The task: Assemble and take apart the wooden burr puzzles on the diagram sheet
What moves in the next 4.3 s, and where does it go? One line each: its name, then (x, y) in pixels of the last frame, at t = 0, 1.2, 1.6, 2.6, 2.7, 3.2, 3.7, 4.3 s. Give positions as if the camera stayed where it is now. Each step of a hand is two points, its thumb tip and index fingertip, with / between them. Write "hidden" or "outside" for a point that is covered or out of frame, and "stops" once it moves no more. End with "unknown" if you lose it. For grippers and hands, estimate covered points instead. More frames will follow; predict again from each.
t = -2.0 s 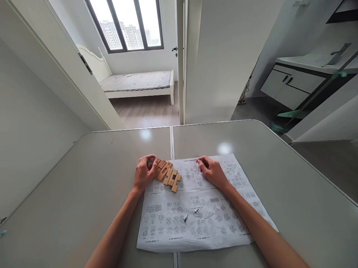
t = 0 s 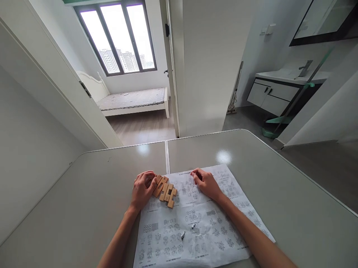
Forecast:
brown wooden slat with closed slot: (160, 186) (157, 191) (157, 190) (153, 202) (152, 206) (152, 234) stops
brown notched wooden slat: hidden (150, 181) (150, 181) (145, 190) (145, 194) (143, 218) (143, 223) (144, 226)
brown wooden slat with side-opening slot: (157, 182) (155, 184) (155, 184) (149, 195) (149, 198) (148, 225) stops
left hand: (156, 178)/(155, 176) (156, 187)/(152, 177) (155, 189)/(149, 183) (150, 200)/(144, 191) (149, 205)/(143, 195) (144, 233)/(140, 219) (144, 230)/(144, 216) (140, 233)/(145, 222)

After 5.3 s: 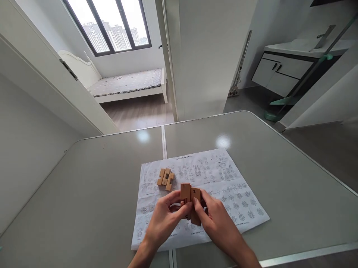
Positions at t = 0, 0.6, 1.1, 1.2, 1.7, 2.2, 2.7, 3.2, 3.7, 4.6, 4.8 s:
brown wooden slat with closed slot: (196, 205) (208, 201) (207, 200) (207, 201) (212, 197) (203, 194) (202, 194) (200, 197) (199, 201) (197, 192) (197, 193)
brown notched wooden slat: (185, 196) (184, 195) (183, 194) (181, 193) (182, 195) (191, 204) (191, 204) (191, 206) (192, 208) (198, 193) (198, 193)
brown wooden slat with side-opening slot: (189, 204) (193, 202) (189, 204) (188, 205) (188, 206) (195, 218) (196, 223) (194, 225) (196, 228) (198, 216) (198, 217)
left hand: (193, 202)/(194, 192) (189, 195)/(196, 197) (189, 195)/(194, 199) (188, 194)/(194, 195) (189, 200)/(193, 200) (196, 205)/(198, 215) (193, 206)/(188, 218) (197, 209)/(188, 222) (199, 212)/(193, 225) (197, 199)/(200, 216) (196, 202)/(198, 218)
right hand: (193, 199)/(190, 204) (206, 192)/(204, 205) (210, 190)/(200, 201) (206, 193)/(200, 200) (210, 191)/(205, 191) (204, 189)/(196, 184) (202, 192)/(195, 183) (202, 197)/(193, 185) (202, 202)/(191, 190) (202, 193)/(193, 185) (202, 195)/(195, 189)

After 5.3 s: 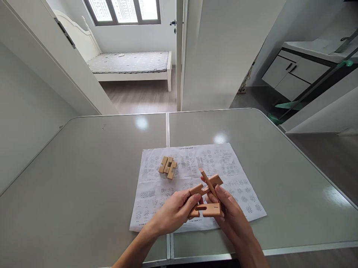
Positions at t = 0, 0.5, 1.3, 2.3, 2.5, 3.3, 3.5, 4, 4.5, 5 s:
brown wooden slat with closed slot: (210, 185) (211, 188) (210, 188) (213, 191) (214, 196) (225, 189) (220, 186) (211, 192) (212, 184) (226, 149)
brown notched wooden slat: (206, 187) (206, 188) (205, 190) (207, 189) (203, 186) (216, 191) (213, 189) (211, 193) (212, 186) (228, 151)
brown wooden slat with side-opening slot: (205, 211) (206, 212) (198, 188) (203, 184) (207, 190) (224, 189) (219, 192) (208, 196) (210, 187) (226, 152)
left hand: (204, 194)/(198, 211) (203, 195)/(201, 211) (199, 192)/(199, 180) (201, 186)/(204, 176) (204, 192)/(207, 185) (205, 193)/(210, 193) (200, 189)/(205, 192) (198, 189)/(205, 192) (196, 191)/(195, 169) (158, 160)/(159, 158)
right hand: (215, 186)/(214, 200) (215, 187)/(209, 194) (208, 191)/(203, 181) (216, 196)/(211, 184) (214, 196)/(205, 188) (226, 197)/(219, 202) (224, 204)/(215, 177) (211, 212)/(208, 179) (213, 199)/(214, 172) (222, 154)/(229, 145)

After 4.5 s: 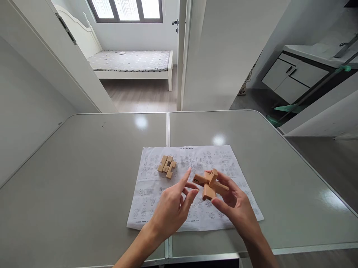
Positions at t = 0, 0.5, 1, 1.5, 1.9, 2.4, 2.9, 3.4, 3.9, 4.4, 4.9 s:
brown wooden slat with closed slot: (211, 183) (226, 150) stops
brown notched wooden slat: (211, 185) (227, 151) (228, 151) (227, 151) stops
brown wooden slat with side-opening slot: (209, 186) (225, 152) stops
pale notched wooden block: (162, 164) (162, 164) (162, 164) (162, 164) (162, 164) (162, 164) (162, 164) (163, 164) (167, 169) (169, 180) hidden
pale notched wooden block: (167, 164) (167, 164) (167, 164) (167, 164) (167, 164) (167, 164) (167, 164) (168, 166) (171, 168) (173, 179) (174, 203)
pale notched wooden block: (171, 170) (171, 170) (171, 170) (171, 170) (171, 170) (171, 170) (171, 170) (171, 170) (174, 170) (175, 180) (179, 202)
left hand: (194, 190)/(194, 168) (158, 159)/(159, 157) (152, 157)/(153, 156) (152, 159)/(154, 159) (153, 161)/(155, 160) (151, 160)/(153, 159) (152, 160)/(154, 160) (174, 175)/(173, 158) (171, 173)/(176, 160) (173, 185)/(178, 171) (177, 207)/(182, 192)
right hand: (211, 198)/(213, 172) (221, 154)/(228, 146) (223, 152)/(231, 147) (223, 151)/(229, 147) (224, 150)/(228, 147) (235, 147)/(242, 143) (250, 173)/(250, 164) (223, 209)/(217, 204) (223, 213)/(217, 211) (226, 215)/(217, 212) (227, 216)/(218, 213)

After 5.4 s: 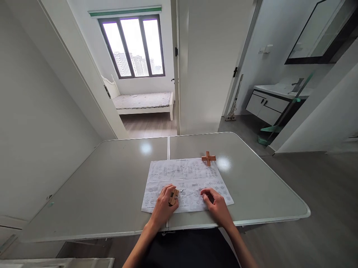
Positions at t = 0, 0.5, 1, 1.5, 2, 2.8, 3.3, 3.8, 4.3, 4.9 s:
left hand: (175, 200)/(178, 188) (174, 199)/(176, 187) (175, 200)/(177, 188) (176, 199)/(177, 186) (166, 190)/(165, 189) (165, 192)/(156, 201) (165, 191)/(157, 201) (165, 191)/(164, 194) (163, 192)/(165, 190) (168, 196)/(167, 196)
right hand: (203, 193)/(200, 195) (204, 194)/(200, 195) (204, 194)/(201, 196) (203, 195)/(209, 202) (206, 198)/(215, 206) (205, 200)/(215, 208) (199, 200)/(206, 209) (177, 207)/(180, 188) (178, 205)/(181, 191) (179, 204)/(183, 189)

